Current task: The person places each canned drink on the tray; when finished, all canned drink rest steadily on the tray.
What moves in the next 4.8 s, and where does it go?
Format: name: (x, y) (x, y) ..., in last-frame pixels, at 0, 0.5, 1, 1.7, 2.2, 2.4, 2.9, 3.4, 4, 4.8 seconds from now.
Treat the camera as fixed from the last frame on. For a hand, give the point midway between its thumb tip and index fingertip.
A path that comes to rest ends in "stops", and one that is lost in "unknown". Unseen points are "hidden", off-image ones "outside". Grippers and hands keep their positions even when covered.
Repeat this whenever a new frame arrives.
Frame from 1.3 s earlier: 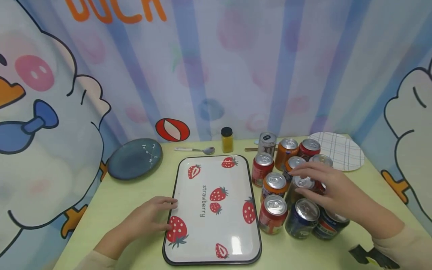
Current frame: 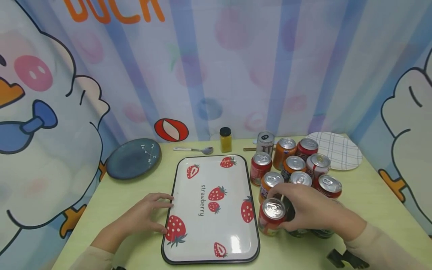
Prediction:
red cola can with yellow base: (271, 217) (250, 204) (209, 184) (192, 163) stops
dark blue Pepsi can: (296, 232) (296, 232) (296, 232) (296, 232) (296, 232) (296, 232) (296, 232) (296, 232) (298, 213) (294, 217)
right hand: (269, 207) (248, 196) (209, 175) (192, 155) (194, 160) (199, 171) (222, 193) (261, 202) (294, 210) (291, 212)

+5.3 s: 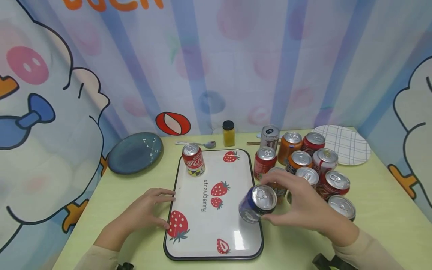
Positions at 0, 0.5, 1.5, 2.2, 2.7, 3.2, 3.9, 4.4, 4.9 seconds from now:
dark blue Pepsi can: (257, 203) (220, 171) (213, 156) stops
dark blue Pepsi can: (340, 208) (340, 208) (340, 208) (340, 208) (340, 208) (335, 214) (336, 217) (327, 219) (278, 211)
right hand: (257, 197) (220, 164) (212, 148) (241, 183) (299, 196) (331, 197) (330, 208) (321, 210) (276, 203)

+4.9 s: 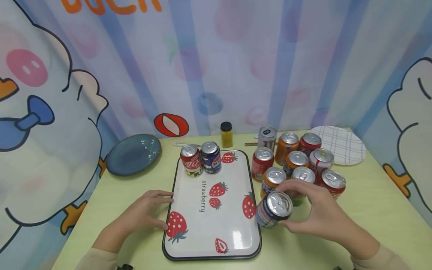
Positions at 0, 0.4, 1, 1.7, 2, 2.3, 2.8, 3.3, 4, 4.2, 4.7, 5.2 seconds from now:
dark blue Pepsi can: (274, 209) (238, 183) (226, 161) (226, 160) (226, 156) stops
orange Fanta can: (273, 181) (273, 181) (273, 181) (273, 181) (273, 181) (273, 181) (271, 185) (272, 186) (234, 181) (215, 180) (193, 178) (191, 178)
right hand: (274, 202) (240, 176) (228, 153) (228, 150) (231, 152) (241, 162) (266, 175) (270, 176) (231, 174) (213, 173) (192, 170) (189, 170)

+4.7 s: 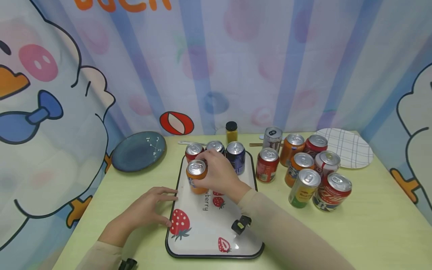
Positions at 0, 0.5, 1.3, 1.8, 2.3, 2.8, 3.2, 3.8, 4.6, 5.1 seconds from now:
slim yellow and green can: (304, 188) (304, 188) (304, 188) (303, 187) (304, 188) (275, 182) (236, 174) (218, 172) stops
right hand: (196, 168) (194, 169) (263, 178) (297, 174) (299, 179) (274, 173) (236, 166) (216, 162) (245, 172) (304, 172)

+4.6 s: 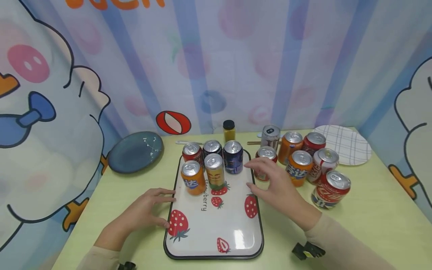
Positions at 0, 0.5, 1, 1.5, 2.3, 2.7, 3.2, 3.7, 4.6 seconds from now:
red Coca-Cola can: (331, 190) (331, 190) (330, 189) (324, 190) (249, 178) (236, 174) stops
right hand: (243, 172) (302, 171) (322, 175) (316, 179) (245, 171) (231, 166) (237, 166) (287, 170) (318, 158)

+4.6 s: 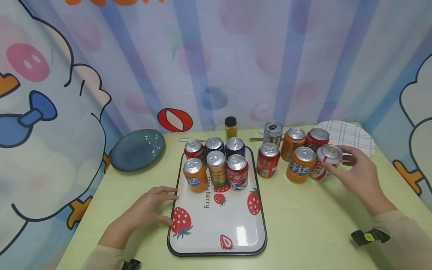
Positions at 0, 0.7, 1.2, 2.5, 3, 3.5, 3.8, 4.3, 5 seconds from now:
white and red cola can: (326, 161) (315, 181) (252, 196) (196, 198) stops
orange Fanta can: (300, 164) (300, 164) (300, 164) (300, 164) (300, 164) (300, 164) (299, 165) (291, 181) (231, 199)
right hand: (321, 155) (311, 170) (249, 186) (205, 192) (262, 180) (298, 155) (295, 157) (286, 171) (228, 189)

